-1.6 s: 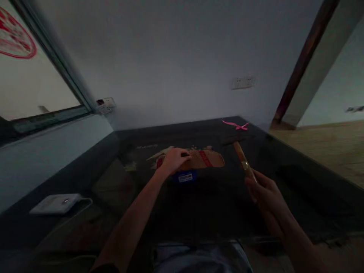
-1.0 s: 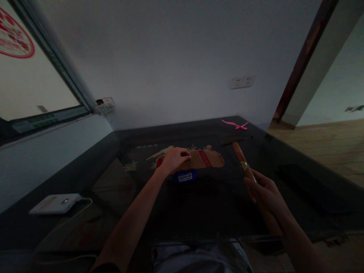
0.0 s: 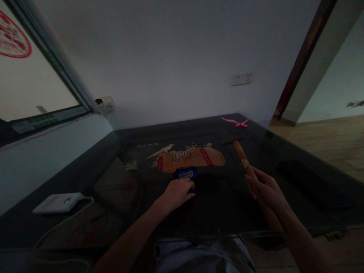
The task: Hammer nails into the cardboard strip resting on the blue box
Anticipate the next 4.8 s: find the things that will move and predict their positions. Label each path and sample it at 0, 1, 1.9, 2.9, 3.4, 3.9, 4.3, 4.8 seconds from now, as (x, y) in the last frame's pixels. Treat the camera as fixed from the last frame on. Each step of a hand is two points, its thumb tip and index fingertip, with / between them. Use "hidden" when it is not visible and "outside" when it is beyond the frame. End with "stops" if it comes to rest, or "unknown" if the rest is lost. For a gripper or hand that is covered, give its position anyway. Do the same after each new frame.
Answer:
wooden-handled hammer: (250, 174) (250, 173) (248, 173) (230, 158) (230, 164) stops
left hand: (193, 195)/(193, 190) (194, 149)/(194, 148) (193, 153)/(194, 152) stops
right hand: (244, 175)/(242, 168) (245, 175)/(242, 167) (242, 176)/(240, 168) (224, 166)/(218, 155) (228, 173)/(219, 165) (227, 171)/(220, 164) (226, 171)/(219, 163) (227, 170)/(218, 161)

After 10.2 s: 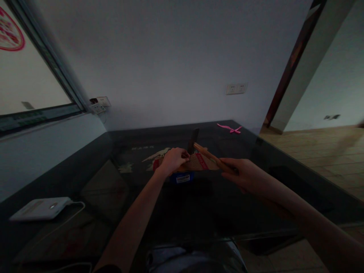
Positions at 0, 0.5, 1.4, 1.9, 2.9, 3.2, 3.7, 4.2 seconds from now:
wooden-handled hammer: (226, 168) (225, 170) (227, 167) (237, 170) (254, 177) (254, 177) (270, 177) (276, 168)
brown cardboard strip with red stripes: (190, 165) (190, 165) (190, 165) (190, 165) (190, 165) (190, 165) (186, 162) (196, 154)
small blue box with white label: (183, 178) (183, 178) (183, 178) (183, 178) (183, 178) (183, 178) (182, 176) (191, 168)
small dark nail: (190, 158) (190, 158) (190, 158) (190, 158) (190, 158) (190, 158) (191, 158) (196, 151)
left hand: (188, 160)/(189, 158) (188, 160)/(188, 157) (188, 160)/(189, 159) (190, 160)/(189, 158) (168, 190)/(169, 188) (172, 189)/(169, 176) (177, 179)/(176, 167) (187, 171)/(184, 159)
right hand: (223, 175)/(215, 166) (222, 178)/(215, 169) (223, 175)/(216, 166) (231, 176)/(228, 165) (250, 181)/(246, 174) (248, 181)/(244, 174) (265, 183)/(264, 175) (272, 174)/(270, 169)

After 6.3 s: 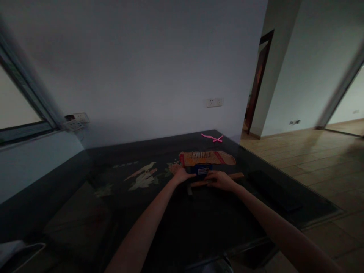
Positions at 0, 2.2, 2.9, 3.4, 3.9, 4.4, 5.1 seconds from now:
right hand: (208, 186)/(204, 181) (213, 172)/(212, 167) (213, 181)/(214, 178) (213, 180)/(213, 177) (213, 180)/(213, 177) (214, 177)/(214, 176) (178, 181)/(178, 183)

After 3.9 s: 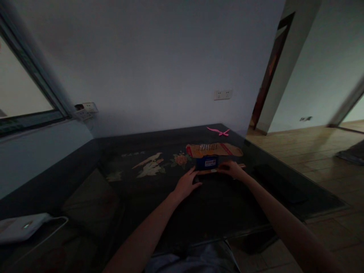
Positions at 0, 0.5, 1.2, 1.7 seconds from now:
left hand: (201, 184)/(200, 172) (201, 181)/(199, 171) (179, 164)/(185, 167) (157, 167)/(164, 162)
right hand: (218, 171)/(218, 169) (220, 169)/(219, 168) (186, 170)/(185, 172) unknown

